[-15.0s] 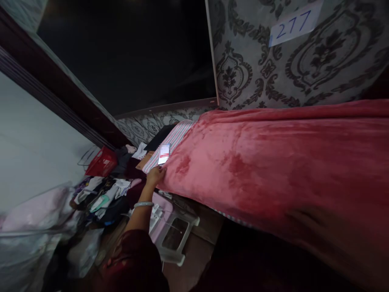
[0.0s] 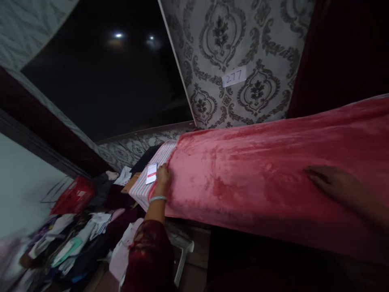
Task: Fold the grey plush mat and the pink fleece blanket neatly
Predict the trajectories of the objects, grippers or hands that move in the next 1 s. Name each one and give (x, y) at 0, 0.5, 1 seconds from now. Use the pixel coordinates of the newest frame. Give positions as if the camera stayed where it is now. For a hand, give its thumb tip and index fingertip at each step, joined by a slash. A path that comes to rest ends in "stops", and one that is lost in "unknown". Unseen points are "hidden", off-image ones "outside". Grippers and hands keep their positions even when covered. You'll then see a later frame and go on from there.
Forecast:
pink fleece blanket: (270, 174) (257, 172) (262, 175)
left hand: (168, 170)/(165, 164) (182, 170)/(177, 164) (157, 188)/(155, 184)

